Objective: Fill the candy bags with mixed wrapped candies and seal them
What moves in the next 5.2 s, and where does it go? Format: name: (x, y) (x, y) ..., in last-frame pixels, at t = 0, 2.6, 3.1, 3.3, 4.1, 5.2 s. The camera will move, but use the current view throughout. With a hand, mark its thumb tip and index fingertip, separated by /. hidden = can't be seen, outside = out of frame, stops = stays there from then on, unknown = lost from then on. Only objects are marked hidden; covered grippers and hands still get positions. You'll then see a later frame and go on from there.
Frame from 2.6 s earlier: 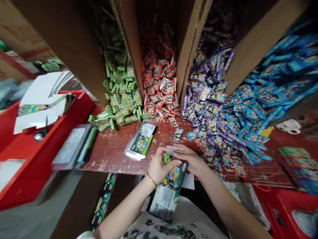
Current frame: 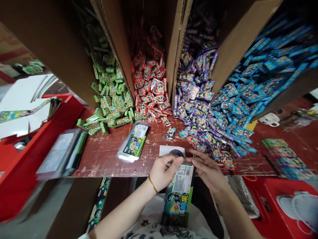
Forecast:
white sheet of seal stickers: (167, 151) (167, 151) (172, 165) (173, 168) (143, 140) (170, 160)
left hand: (182, 160)/(185, 163) (183, 174)/(191, 171) (177, 184)/(176, 165) (173, 186)/(173, 173) (140, 147)/(140, 147) (161, 148)/(157, 151)
right hand: (193, 162)/(190, 153) (287, 134)/(311, 134) (176, 161)/(178, 150) (177, 164)/(177, 152) (171, 150)/(174, 140) (181, 147)/(182, 151)

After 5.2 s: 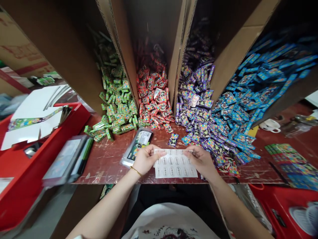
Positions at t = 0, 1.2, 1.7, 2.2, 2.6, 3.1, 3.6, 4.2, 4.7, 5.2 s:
green and black printed candy bag: (138, 146) (138, 146) (138, 146) (138, 146) (138, 146) (138, 146) (138, 146) (138, 146) (140, 148) (147, 161)
white sheet of seal stickers: (175, 164) (175, 169) (172, 169) (172, 169) (172, 169) (166, 163) (177, 161) (171, 160) stops
dark round slotted weight: hidden (181, 154) (181, 154) (181, 154) (181, 154) (182, 159) (183, 168) (182, 167) stops
left hand: (166, 153)/(161, 156) (169, 160)/(166, 162) (165, 162)/(163, 166) (165, 161)/(163, 164) (164, 162)/(161, 166) (158, 159)/(158, 161) (171, 157)/(171, 157) (161, 156)/(159, 146) (144, 159)/(131, 147) (151, 156)/(149, 145)
right hand: (184, 152)/(185, 156) (182, 160)/(185, 164) (183, 159)/(183, 163) (183, 157)/(185, 162) (184, 158)/(185, 165) (182, 163)/(182, 153) (189, 173)/(182, 159) (180, 161)/(180, 153) (137, 136)/(140, 134) (152, 148)/(151, 150)

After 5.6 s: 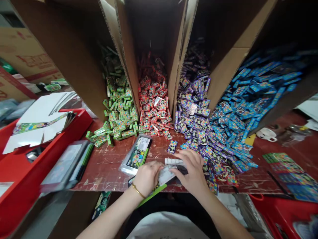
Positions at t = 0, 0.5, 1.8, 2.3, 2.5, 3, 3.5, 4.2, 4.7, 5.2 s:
green and black printed candy bag: (158, 181) (173, 188) (158, 165) (125, 166) (111, 179) (117, 169) (155, 175) (169, 181) (163, 181) (154, 171)
green candy packet: hidden hidden hidden hidden hidden (122, 128) (172, 145) (187, 158) (176, 158) hidden
left hand: (163, 167)/(165, 170) (160, 185)/(157, 176) (146, 156)/(152, 151) (127, 164)/(119, 150) (109, 169)/(118, 170) (109, 163)/(113, 170) (153, 164)/(154, 171) (165, 166)/(164, 175) (162, 163)/(161, 172) (150, 157)/(152, 163)
right hand: (172, 166)/(173, 164) (190, 176)/(188, 182) (167, 164)/(164, 164) (144, 172)/(148, 175) (133, 161)/(135, 173) (122, 123)/(126, 122) (172, 140)/(172, 138) (182, 148)/(182, 151) (174, 160)/(175, 157) (162, 137)/(164, 136)

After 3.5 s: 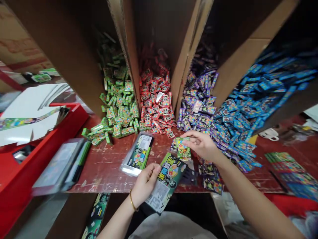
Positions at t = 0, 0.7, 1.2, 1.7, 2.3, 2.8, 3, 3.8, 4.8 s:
green and black printed candy bag: (165, 182) (178, 188) (173, 188) (161, 176) (170, 174) (172, 182) (172, 184) (173, 183) (179, 183)
green candy packet: (183, 148) (198, 162) (185, 162) hidden hidden hidden hidden hidden hidden
red candy packet: hidden hidden hidden (172, 133) (177, 141) (181, 146) (184, 150) hidden hidden
left hand: (161, 168)/(161, 175) (173, 170)/(172, 179) (170, 167)/(168, 176) (156, 160)/(158, 166) (166, 159)/(167, 162) (168, 161)/(170, 167) (170, 163)/(171, 169) (170, 161)/(171, 165) (175, 162)/(176, 165)
right hand: (183, 143)/(182, 140) (193, 151)/(192, 154) (183, 164)/(185, 160) (167, 136)/(168, 136) (182, 143)/(180, 137) (187, 147)/(186, 140) (189, 153)/(186, 146) (180, 159)/(179, 158) (189, 140)/(194, 139)

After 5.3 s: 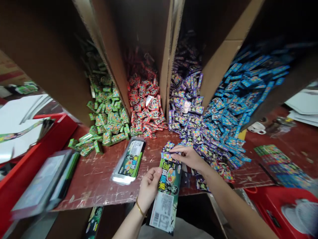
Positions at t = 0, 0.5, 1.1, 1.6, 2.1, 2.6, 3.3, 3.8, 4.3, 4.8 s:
green and black printed candy bag: (166, 195) (167, 189) (169, 190) (167, 182) (171, 189) (165, 195) (166, 197) (169, 200) (165, 213) (163, 217)
purple candy packet: (170, 157) (174, 148) (175, 156) hidden hidden hidden hidden hidden hidden hidden
blue candy packet: hidden hidden hidden (234, 149) (206, 142) (181, 155) (176, 157) (172, 158) (165, 169) hidden
left hand: (162, 170)/(164, 172) (166, 166)/(166, 168) (166, 166)/(168, 167) (163, 162)/(163, 164) (168, 166)/(168, 170) (161, 171)/(163, 170) (164, 173)/(166, 171) (165, 174)/(167, 169) (161, 182)/(156, 165) (159, 187)/(157, 177)
right hand: (172, 155)/(169, 151) (175, 147)/(176, 144) (175, 159)/(173, 158) (232, 148)/(234, 145) (211, 143)/(215, 136) (183, 157)/(185, 152) (178, 159)/(174, 153) (175, 160)/(171, 152) (167, 174)/(163, 169) (172, 178)/(170, 169)

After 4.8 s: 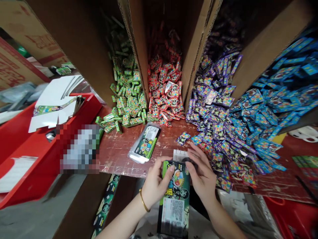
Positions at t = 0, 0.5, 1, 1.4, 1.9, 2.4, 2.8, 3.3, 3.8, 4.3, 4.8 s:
green and black printed candy bag: (175, 199) (178, 200) (180, 202) (180, 200) (182, 202) (182, 201) (182, 200) (178, 192) (179, 184) (177, 187) (176, 186)
left hand: (173, 171)/(171, 161) (177, 166)/(172, 152) (182, 163)/(182, 162) (181, 156)/(184, 160) (186, 159)/(186, 165) (185, 159)/(186, 164) (186, 159)/(185, 163) (181, 159)/(177, 158) (186, 157)/(182, 158) stops
right hand: (188, 166)/(186, 157) (187, 169)/(185, 167) (192, 167)/(188, 163) (195, 166)/(192, 163) (193, 166)/(191, 165) (196, 165)/(194, 164) (197, 167)/(195, 167) (200, 159)/(197, 155) (199, 158)/(197, 150) (198, 155)/(196, 157) (196, 153)/(194, 141)

